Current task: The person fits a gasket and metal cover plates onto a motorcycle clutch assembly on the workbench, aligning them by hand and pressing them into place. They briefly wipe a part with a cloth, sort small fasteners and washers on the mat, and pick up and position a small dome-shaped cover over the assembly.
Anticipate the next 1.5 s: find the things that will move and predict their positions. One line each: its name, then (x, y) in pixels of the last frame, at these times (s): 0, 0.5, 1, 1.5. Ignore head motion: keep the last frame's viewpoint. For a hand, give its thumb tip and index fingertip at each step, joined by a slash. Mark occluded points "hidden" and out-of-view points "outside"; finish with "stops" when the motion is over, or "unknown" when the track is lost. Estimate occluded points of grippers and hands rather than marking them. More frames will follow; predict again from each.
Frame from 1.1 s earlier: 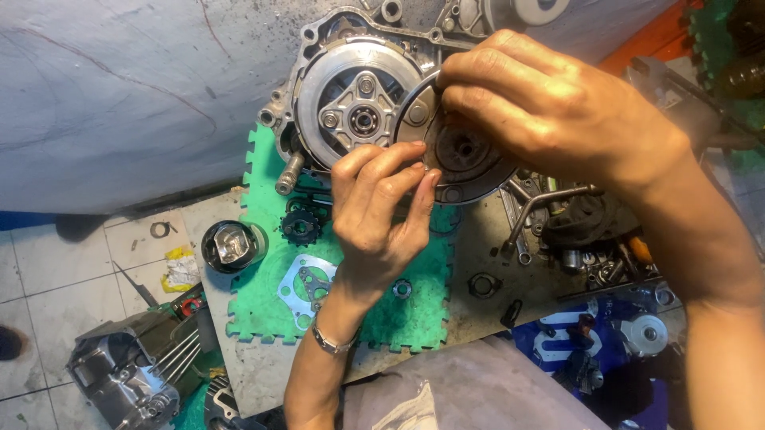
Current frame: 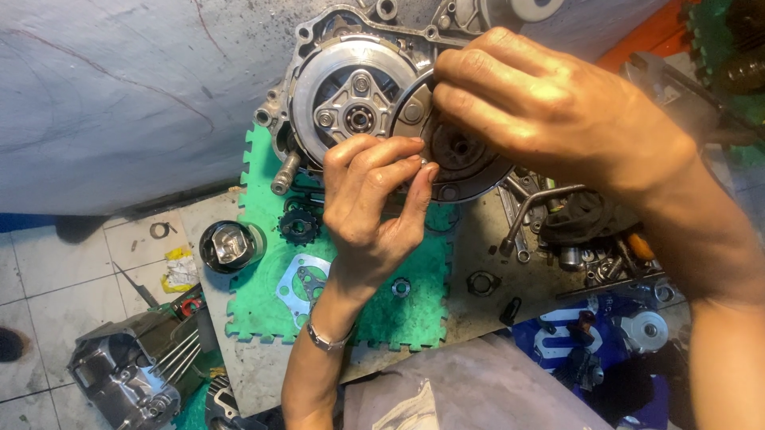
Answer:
right hand: (485, 120)/(448, 81) (483, 122)/(447, 83) (444, 135)/(459, 90) (467, 116)/(445, 94)

